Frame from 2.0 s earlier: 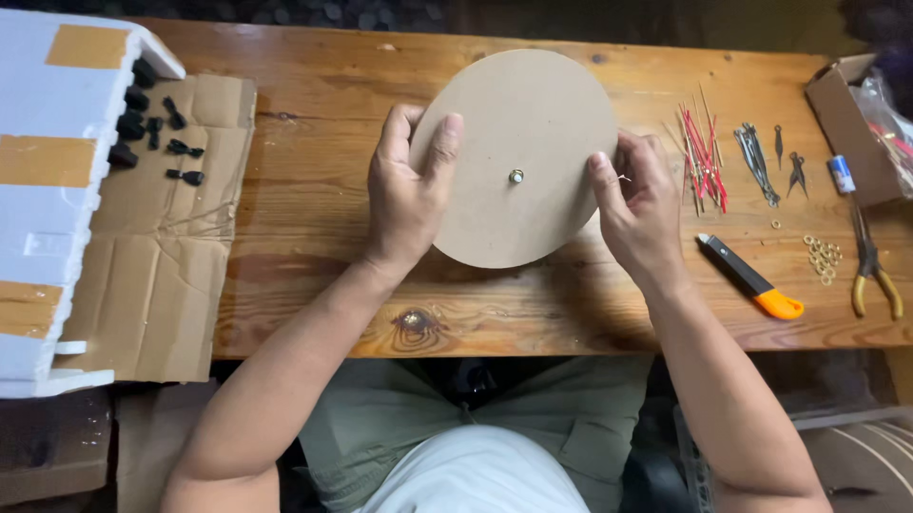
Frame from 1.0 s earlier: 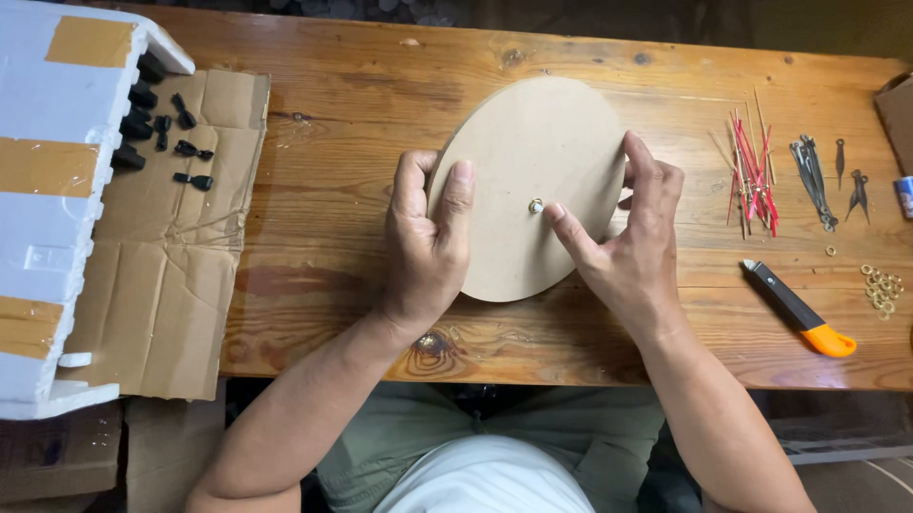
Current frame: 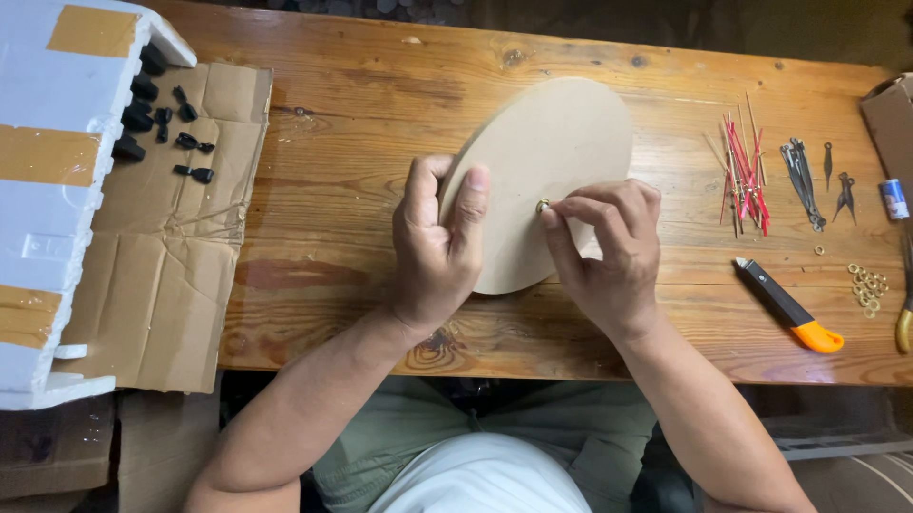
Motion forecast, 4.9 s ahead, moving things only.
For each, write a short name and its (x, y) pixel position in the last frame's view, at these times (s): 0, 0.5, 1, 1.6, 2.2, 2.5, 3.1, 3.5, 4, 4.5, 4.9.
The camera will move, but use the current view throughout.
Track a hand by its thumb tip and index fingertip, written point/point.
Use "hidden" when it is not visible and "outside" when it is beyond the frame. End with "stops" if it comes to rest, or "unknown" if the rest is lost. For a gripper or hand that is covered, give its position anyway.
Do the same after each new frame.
round wooden clock face: (536, 187) (546, 187) (544, 193) (557, 179) (508, 178) (503, 174) (499, 175) (559, 174) (554, 188) (546, 231) (543, 238)
left hand: (475, 179)/(472, 188) (477, 159)/(430, 118) (529, 208)/(524, 205) (531, 206)/(531, 203) (528, 180)/(520, 176) (521, 179)/(511, 172) (519, 175)/(505, 164) (511, 176)/(494, 164) (470, 149)/(468, 159) (481, 177)/(475, 168) (476, 181)/(469, 184)
right hand: (550, 207)/(556, 207) (642, 167)/(624, 174) (631, 176)/(618, 189) (645, 201)/(639, 202) (528, 257)/(517, 263) (517, 257)/(507, 258) (520, 262)/(502, 265) (627, 241)/(643, 216) (649, 181)/(677, 144) (635, 213)/(626, 207) (628, 221)/(630, 221)

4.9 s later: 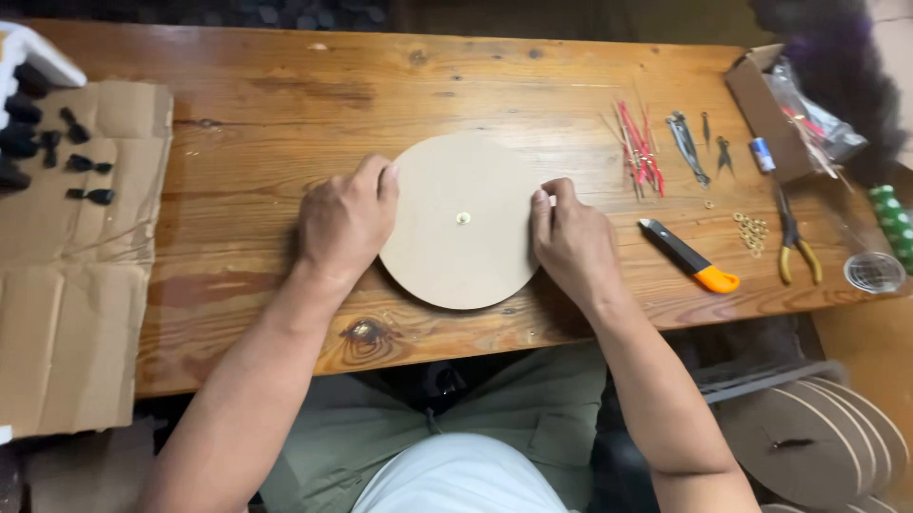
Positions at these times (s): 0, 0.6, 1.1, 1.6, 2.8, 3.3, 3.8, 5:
short black clock hand: (726, 155) (727, 156) (727, 156) (727, 153) (480, 172) (486, 165) (488, 162) (474, 212)
left hand: (391, 174)/(387, 178) (397, 174)/(383, 180) (400, 170)/(382, 179) (404, 173)/(385, 181) (473, 160)/(477, 157) (472, 151)/(475, 153) (471, 155)/(469, 150) (450, 210)/(448, 206)
right hand: (538, 195)/(542, 197) (699, 151)/(705, 146) (725, 173)/(736, 172) (740, 166)/(738, 177) (496, 176)/(493, 157) (497, 160)/(500, 168) (496, 164)/(493, 166) (477, 219)/(474, 207)

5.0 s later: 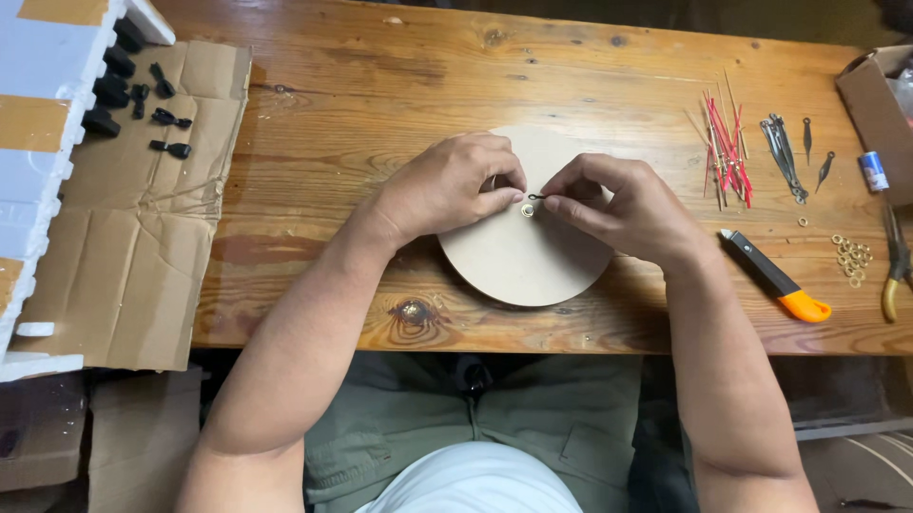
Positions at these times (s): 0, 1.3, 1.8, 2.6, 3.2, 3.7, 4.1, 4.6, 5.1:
short black clock hand: (549, 200) (543, 210) (543, 210) (542, 209) (539, 210) (540, 210) (540, 210) (562, 219) (559, 217)
left hand: (518, 197)/(516, 193) (520, 210)/(516, 209) (521, 210)/(516, 209) (521, 210)/(518, 207) (508, 220)/(509, 220) (506, 225)/(515, 223) (508, 224)/(512, 224) (505, 219)/(509, 231) (505, 219)/(506, 236)
right hand: (547, 209)/(545, 196) (544, 219)/(544, 203) (543, 219)/(543, 205) (539, 211)/(546, 206) (545, 216)/(550, 209) stops

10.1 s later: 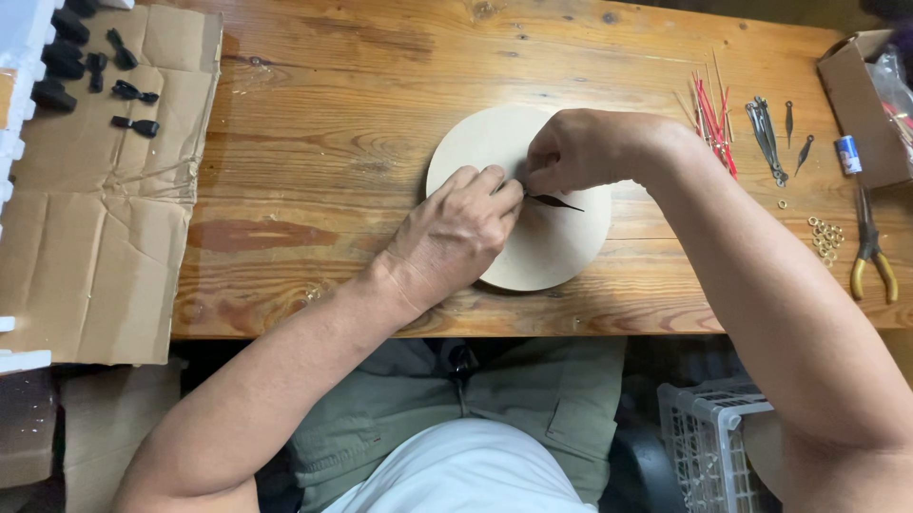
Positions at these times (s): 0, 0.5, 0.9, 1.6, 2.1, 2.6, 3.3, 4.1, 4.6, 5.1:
left hand: (499, 206)/(501, 220) (503, 200)/(510, 207) (502, 199)/(509, 206) (511, 201)/(506, 208) (500, 200)/(504, 214) (494, 202)/(506, 208) (494, 206)/(505, 209) (500, 199)/(510, 205) (506, 206)/(517, 203) (499, 190)/(494, 177)

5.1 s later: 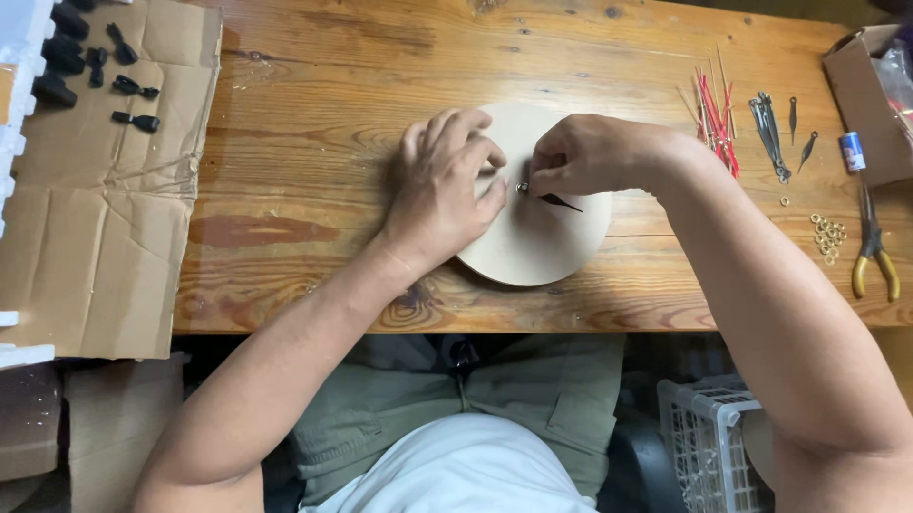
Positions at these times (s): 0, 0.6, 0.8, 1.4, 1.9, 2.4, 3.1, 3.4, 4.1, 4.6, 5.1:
left hand: (500, 185)/(495, 172) (512, 184)/(506, 167) (513, 184)/(507, 177) (517, 186)/(508, 184) stops
right hand: (522, 186)/(542, 194) (528, 186)/(538, 192) (530, 187)/(539, 190) (530, 185)/(538, 187) (527, 182)/(533, 186) (525, 182)/(539, 186) (521, 181)/(545, 188) (533, 181)/(556, 197) stops

